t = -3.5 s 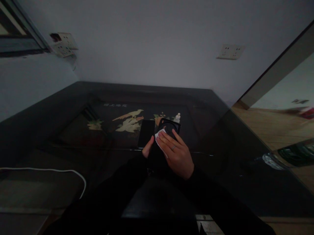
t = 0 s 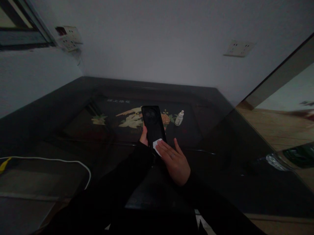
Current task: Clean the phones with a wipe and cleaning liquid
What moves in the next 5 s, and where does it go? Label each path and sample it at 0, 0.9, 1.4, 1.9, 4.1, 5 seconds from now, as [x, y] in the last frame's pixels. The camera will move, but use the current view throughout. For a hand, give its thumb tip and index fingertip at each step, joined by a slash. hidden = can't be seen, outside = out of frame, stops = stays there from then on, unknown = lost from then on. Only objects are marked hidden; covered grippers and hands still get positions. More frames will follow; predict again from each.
black phone case: [155, 131] [156, 131] [162, 133] [158, 145] [159, 137] [159, 138]
white wipe: [158, 146] [160, 142] [178, 139] [168, 143] [149, 155] [171, 159]
left hand: [144, 125]/[157, 123] [145, 124]/[161, 123] [153, 127]/[156, 119] [155, 131]/[164, 130] [148, 126]/[164, 123] [147, 126]/[161, 120]
right hand: [162, 156]/[153, 147] [169, 149]/[159, 143] [181, 137]/[176, 132] [171, 145]/[164, 137] [155, 161]/[144, 153] [179, 163]/[165, 157]

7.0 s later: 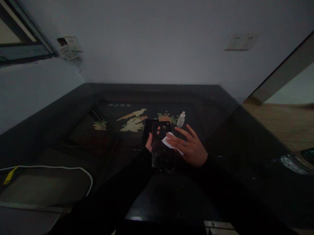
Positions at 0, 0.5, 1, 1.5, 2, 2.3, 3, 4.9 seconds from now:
black phone case: [163, 146] [164, 149] [166, 152] [169, 157] [170, 158] [170, 157] [166, 150] [170, 149]
white wipe: [170, 142] [171, 138] [178, 130] [177, 132] [174, 136] [178, 132] [176, 141] [179, 131]
right hand: [175, 147]/[165, 141] [173, 143]/[167, 134] [180, 135]/[172, 127] [178, 134]/[169, 133] [176, 138]/[169, 138] [180, 134]/[174, 135] [175, 147]/[171, 145] [179, 131]/[172, 129]

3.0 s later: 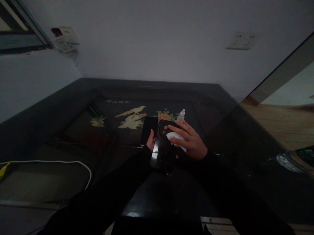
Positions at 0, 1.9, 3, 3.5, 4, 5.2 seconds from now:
black phone case: [165, 148] [169, 147] [167, 143] [168, 147] [167, 160] [165, 151]
white wipe: [175, 138] [179, 128] [189, 124] [181, 124] [171, 149] [166, 137]
left hand: [152, 129]/[171, 129] [165, 141]/[172, 134] [158, 133]/[171, 130] [161, 135]/[173, 132] [162, 134]/[173, 135] [159, 133]/[171, 130]
right hand: [175, 144]/[170, 142] [180, 128]/[172, 126] [188, 125]/[181, 123] [181, 123]/[174, 121] [167, 146]/[162, 145] [169, 142]/[161, 131]

